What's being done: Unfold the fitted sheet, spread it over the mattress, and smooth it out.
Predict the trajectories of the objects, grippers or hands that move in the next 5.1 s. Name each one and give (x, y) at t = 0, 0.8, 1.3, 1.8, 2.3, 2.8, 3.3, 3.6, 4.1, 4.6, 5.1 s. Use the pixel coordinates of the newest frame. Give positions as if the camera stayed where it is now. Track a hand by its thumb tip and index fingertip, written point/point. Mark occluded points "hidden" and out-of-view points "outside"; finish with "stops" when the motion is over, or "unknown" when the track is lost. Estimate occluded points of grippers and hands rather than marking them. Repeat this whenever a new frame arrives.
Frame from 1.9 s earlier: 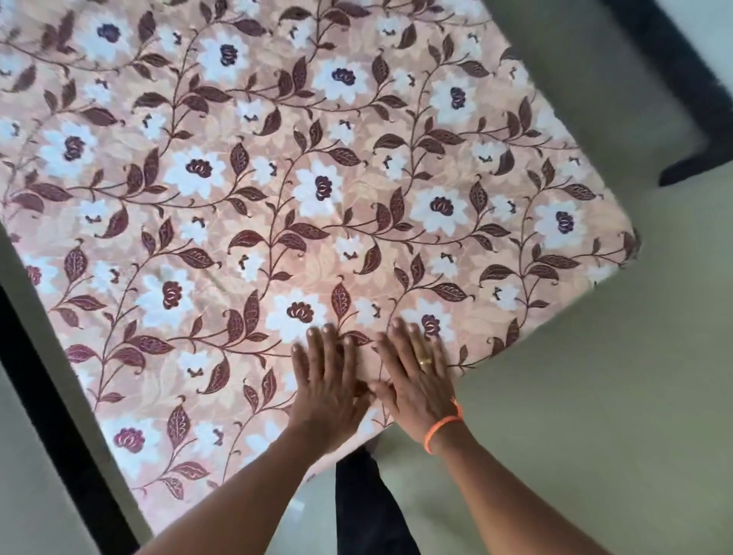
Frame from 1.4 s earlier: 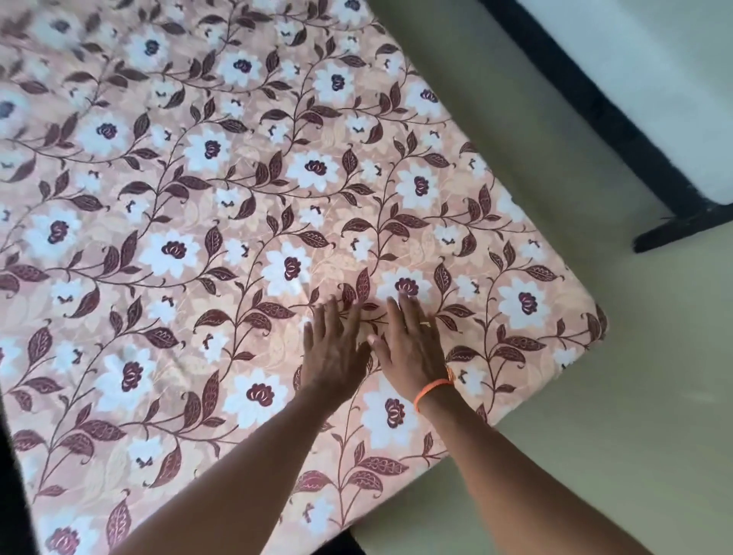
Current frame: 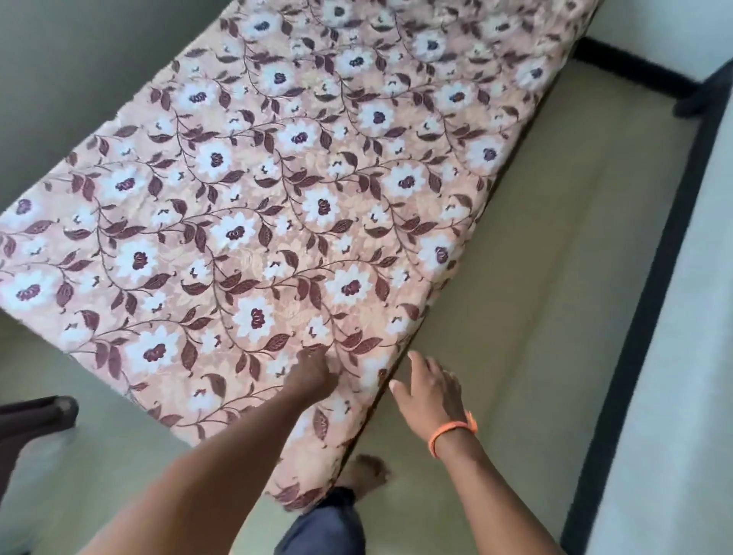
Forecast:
left hand: (333, 372)/(322, 353) (636, 165)/(577, 160) (509, 44)/(464, 60) (406, 66)/(386, 73) (483, 10)/(445, 18) outside outside outside outside outside outside
right hand: (396, 377)/(411, 349) outside outside (397, 46)/(387, 27) outside (523, 0)/outside outside outside outside outside outside

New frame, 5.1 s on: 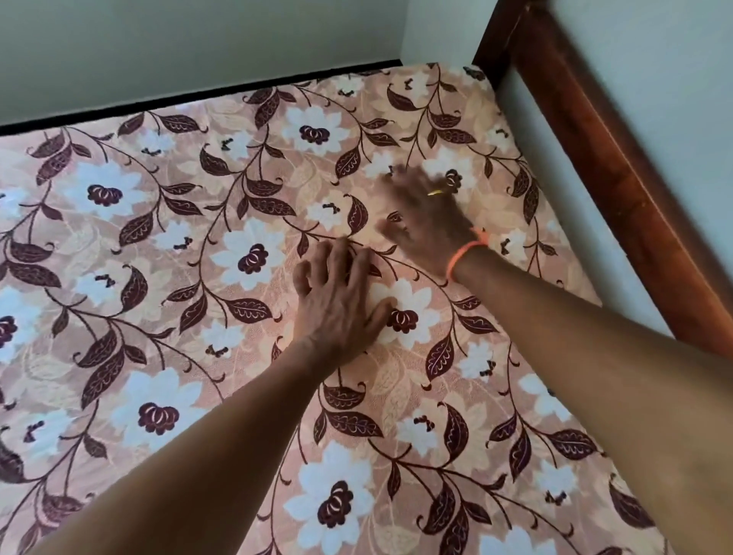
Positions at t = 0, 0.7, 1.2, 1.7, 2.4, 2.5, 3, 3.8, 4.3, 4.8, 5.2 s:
left hand: (393, 295)/(365, 243) (380, 388)/(339, 327) outside unknown
right hand: (384, 224)/(391, 184) (461, 373)/(491, 331) outside unknown

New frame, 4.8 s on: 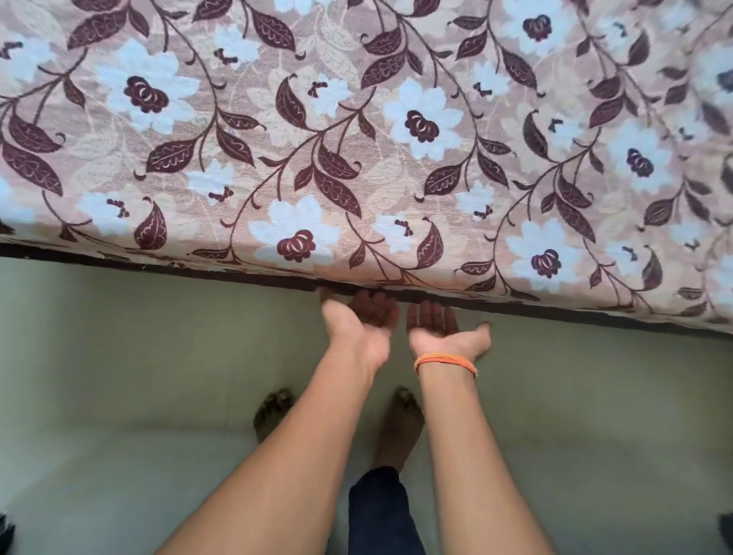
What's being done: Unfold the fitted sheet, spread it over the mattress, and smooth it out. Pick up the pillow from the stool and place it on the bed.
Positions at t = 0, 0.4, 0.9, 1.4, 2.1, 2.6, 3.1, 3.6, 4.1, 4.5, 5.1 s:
left hand: (334, 278)/(379, 278) (369, 276)/(416, 267) outside/(61, 369) unknown
right hand: (488, 308)/(451, 292) (523, 294)/(482, 280) (229, 336)/(196, 362) unknown

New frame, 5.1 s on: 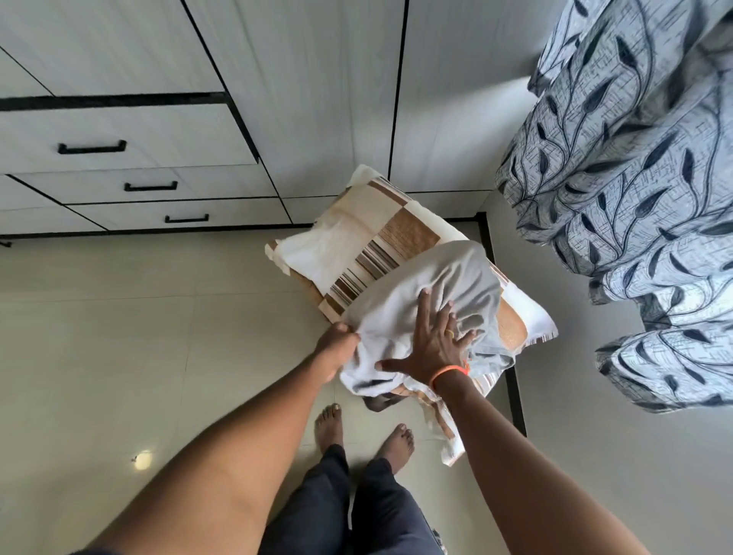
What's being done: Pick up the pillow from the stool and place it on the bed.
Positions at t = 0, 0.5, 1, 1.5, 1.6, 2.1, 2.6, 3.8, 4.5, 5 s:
cream and brown patterned pillow: (392, 263) (386, 276) (386, 285) (352, 323) (334, 338) (340, 332) (335, 351) (87, 376) outside outside
crumpled light grey cloth: (429, 315) (428, 325) (435, 320) (428, 315) (397, 324) (402, 311) (416, 310) (324, 371) hidden hidden
left hand: (355, 338)/(359, 343) (357, 316)/(354, 329) (356, 308)/(351, 317) (309, 332)/(311, 342) (291, 333)/(293, 343) (293, 317)/(293, 330) (255, 324)/(263, 348) outside outside outside
right hand: (374, 364)/(430, 291) (380, 347)/(400, 308) (434, 314)/(440, 308) (434, 284)/(443, 287) (411, 288)/(432, 299) (421, 287)/(420, 277) (440, 310)/(430, 302) (28, 516)/(55, 384) outside outside

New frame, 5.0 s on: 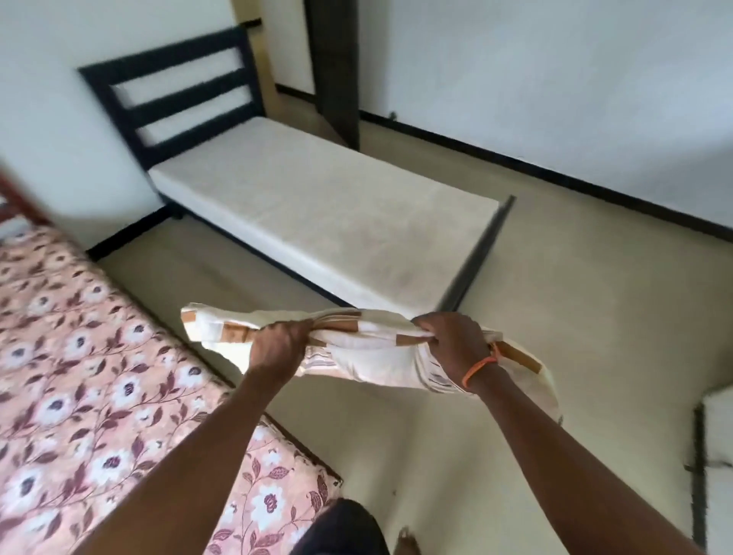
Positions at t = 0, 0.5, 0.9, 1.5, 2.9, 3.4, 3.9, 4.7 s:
cream and brown patterned pillow: (366, 355) (275, 284) (202, 239) (82, 187) outside outside outside outside
left hand: (291, 354)/(303, 337) (208, 297)/(211, 296) (138, 270)/(145, 270) (17, 231)/(26, 231) outside outside outside (117, 294)/(101, 303)
right hand: (436, 341)/(414, 324) (309, 251)/(297, 258) (227, 210)/(227, 215) (103, 172)/(101, 177) outside outside outside (123, 285)/(97, 301)

